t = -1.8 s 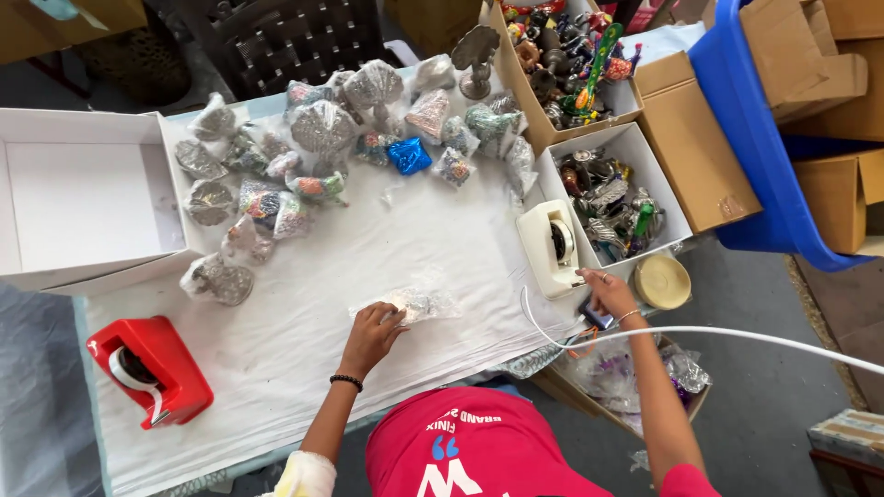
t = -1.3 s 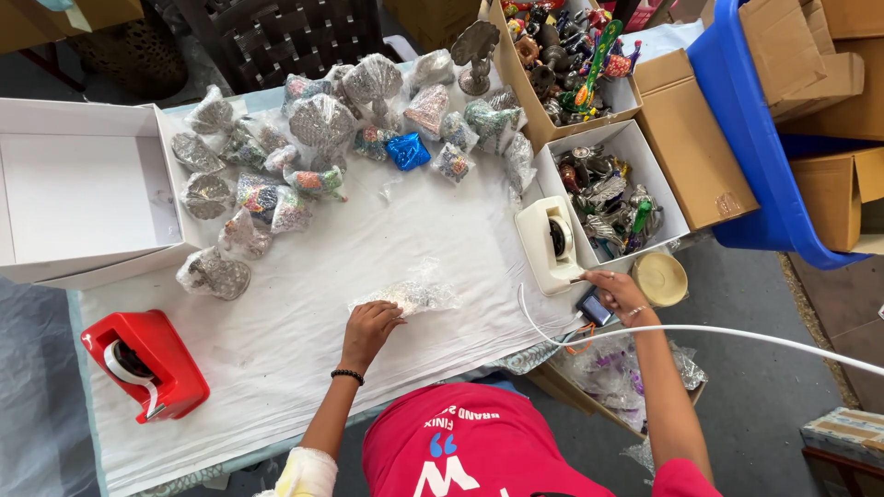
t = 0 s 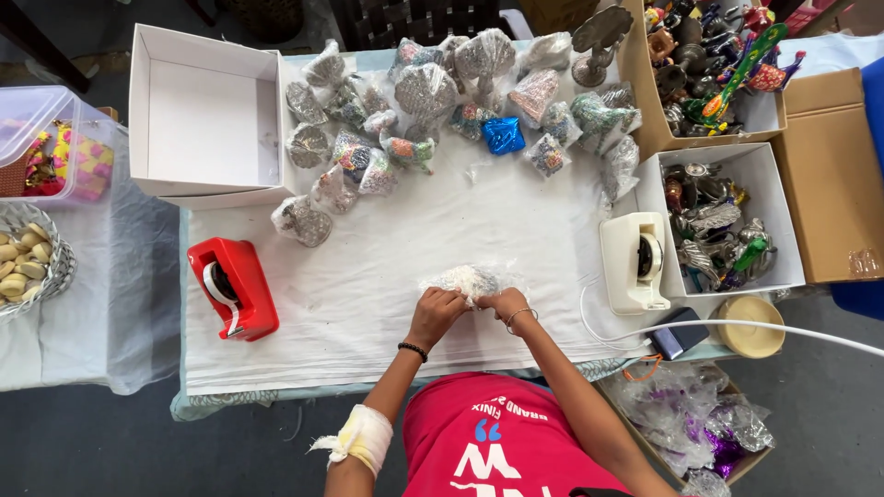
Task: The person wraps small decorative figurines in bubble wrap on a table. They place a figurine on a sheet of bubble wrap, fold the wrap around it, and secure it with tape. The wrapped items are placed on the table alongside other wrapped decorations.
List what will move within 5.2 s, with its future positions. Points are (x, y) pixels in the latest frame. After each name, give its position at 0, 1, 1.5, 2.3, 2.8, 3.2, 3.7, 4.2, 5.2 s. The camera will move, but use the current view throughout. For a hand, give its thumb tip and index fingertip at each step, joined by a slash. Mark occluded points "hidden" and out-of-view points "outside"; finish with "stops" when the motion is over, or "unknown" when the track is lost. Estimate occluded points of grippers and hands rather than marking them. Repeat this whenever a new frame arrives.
silver figurine in bubble wrap: (468, 284) (471, 281) (476, 262) (476, 257) (475, 244) (472, 253) (460, 254) (470, 254) (468, 253)
left hand: (469, 306)/(461, 305) (466, 307)/(484, 297) (450, 272)/(466, 262) (476, 322)/(467, 300) (468, 289)/(501, 285) (466, 304)/(473, 301) (456, 302)/(462, 296) (459, 303)/(473, 294) (454, 273)/(456, 272)
right hand: (474, 298)/(483, 309) (548, 251)/(550, 257) (527, 281)/(524, 274) (503, 320)/(486, 310) (515, 297)/(496, 291) (509, 302)/(488, 296) (491, 297)/(474, 294) (487, 296)/(484, 291) (486, 285)/(482, 278)

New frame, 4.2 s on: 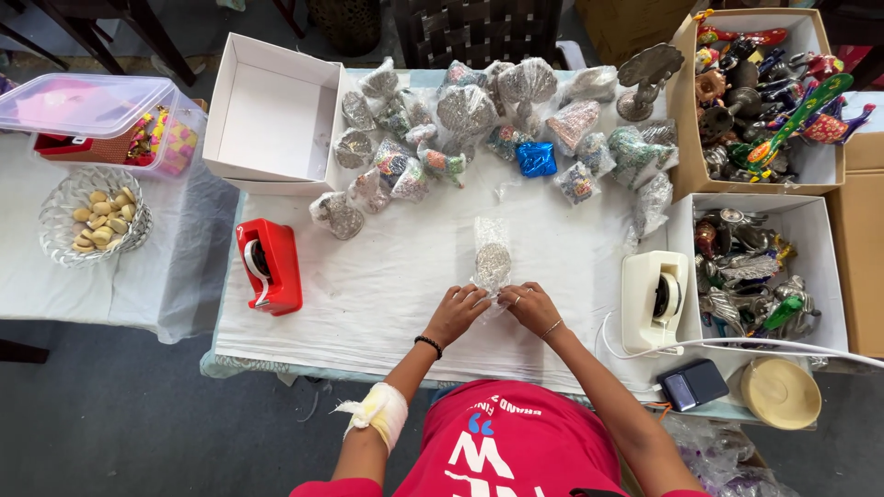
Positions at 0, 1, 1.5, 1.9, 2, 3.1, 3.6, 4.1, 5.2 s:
left hand: (475, 307)/(489, 299) (475, 277)/(477, 277) (465, 268)/(470, 275) (480, 278)/(468, 276) (479, 278)/(469, 277) (472, 316)/(492, 288) (483, 280)/(478, 269) (479, 259)/(473, 260) (466, 300)/(465, 281)
right hand: (504, 304)/(501, 298) (505, 293)/(502, 286) (505, 293)/(502, 287) (505, 292)/(503, 287) (505, 293)/(502, 287) (503, 294)/(501, 287) (494, 278)/(501, 270) (495, 279)/(504, 273) (499, 287)/(499, 280)

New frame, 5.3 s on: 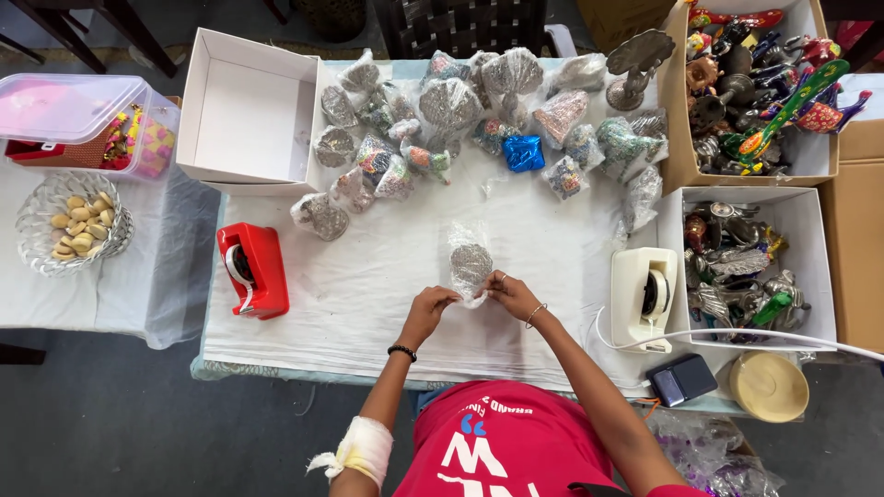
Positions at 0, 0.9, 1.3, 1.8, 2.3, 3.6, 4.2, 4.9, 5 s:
left hand: (452, 299)/(458, 294) (468, 308)/(468, 298) (469, 279)/(453, 270) (470, 280)/(464, 280) (473, 274)/(464, 287) (467, 278)/(453, 286) (479, 276)/(471, 277) stops
right hand: (487, 292)/(486, 287) (478, 309)/(480, 292) (477, 309)/(478, 299) (474, 288)/(480, 283) (476, 285)/(482, 281) (529, 326)/(525, 315) (676, 328)/(661, 336) (569, 373)/(574, 358) (518, 338)/(530, 307)

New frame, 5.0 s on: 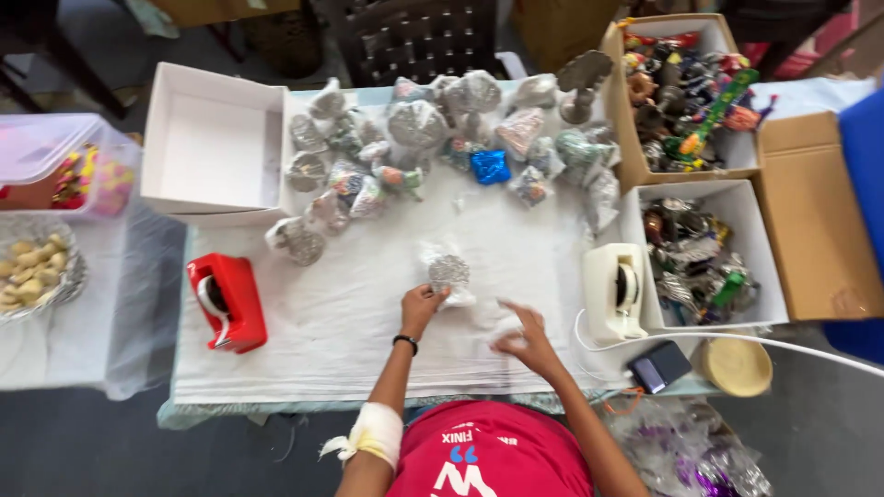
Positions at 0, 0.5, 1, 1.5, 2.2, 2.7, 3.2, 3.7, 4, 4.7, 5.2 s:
silver figurine in bubble wrap: (447, 273) (446, 270) (448, 269) (445, 270) (450, 277) (444, 285) (459, 288) (452, 273) stops
left hand: (448, 290)/(440, 300) (447, 294)/(446, 295) (448, 292)/(448, 295) (450, 294)/(447, 298) (454, 291)/(448, 272) (457, 299)/(449, 275) (466, 298)/(462, 275) (456, 277)/(457, 269) (454, 280)/(448, 267) (461, 270)/(457, 261) (460, 269)/(464, 261)
right hand: (495, 347)/(503, 317) (451, 295)/(454, 282) (449, 287)/(460, 250) (457, 248)/(470, 236) (454, 293)/(460, 254) (457, 293)/(456, 284) (467, 285)/(464, 260) (458, 282)/(453, 268) (461, 276)/(457, 269) (469, 269)/(476, 262) (467, 266)/(468, 255)

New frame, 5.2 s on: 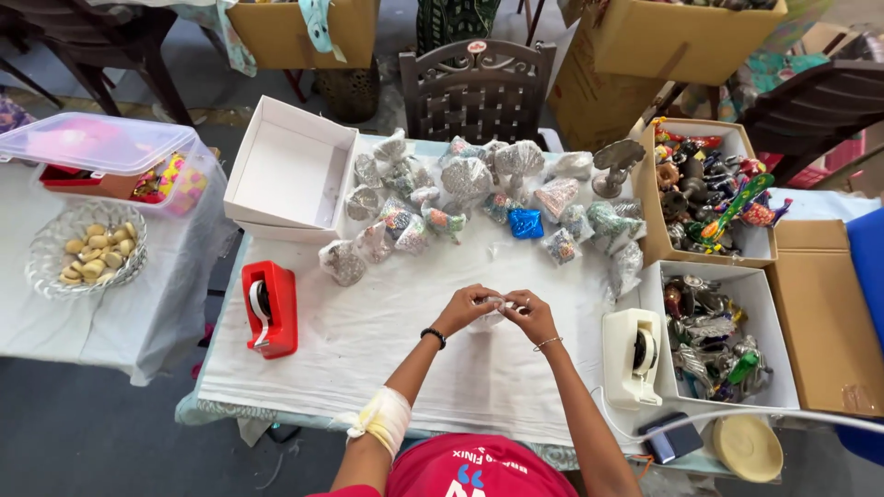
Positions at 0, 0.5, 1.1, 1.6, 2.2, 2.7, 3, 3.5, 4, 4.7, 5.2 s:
left hand: (497, 305)/(501, 299) (487, 306)/(481, 295) (482, 300)/(487, 292) (489, 300)/(490, 292) (491, 318)/(500, 299) (494, 319)/(499, 291) (491, 315)/(494, 307) (491, 324)/(491, 311) (488, 317)/(496, 313) (483, 321)/(506, 308) (484, 319)/(503, 305)
right hand: (503, 304)/(504, 295) (506, 305)/(507, 298) (504, 308)/(504, 302) (509, 306)/(510, 298) (508, 315)/(509, 313) (514, 312)/(505, 285) (515, 316)/(498, 296) (506, 320)/(496, 312) (542, 394)/(521, 372) (650, 377)/(643, 386) (646, 414)/(657, 422)

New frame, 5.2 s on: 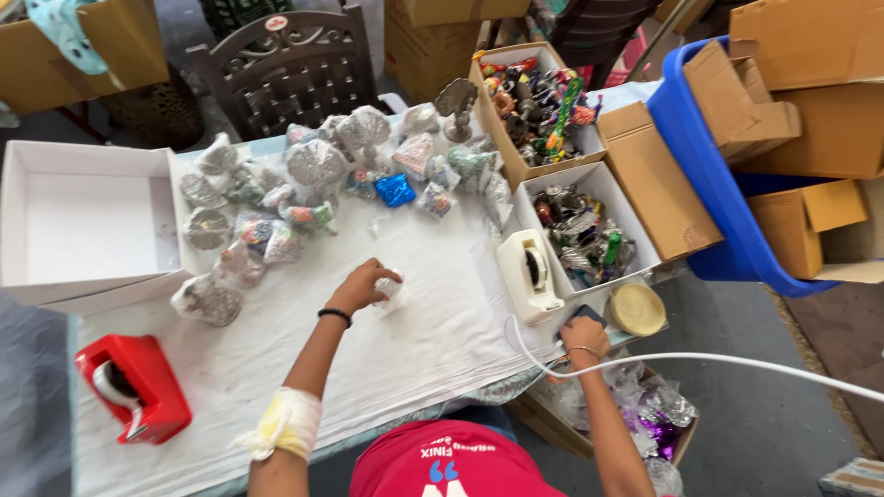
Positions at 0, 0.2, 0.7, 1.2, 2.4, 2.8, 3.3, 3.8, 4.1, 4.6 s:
right hand: (556, 328)/(567, 330) (505, 389)/(510, 387) (390, 293)/(391, 296) (400, 319)/(414, 321) (558, 317)/(555, 324) (534, 374)/(538, 373) (392, 306)/(393, 309) (398, 322)/(419, 326) (438, 349)/(447, 350) (566, 296)/(564, 294)

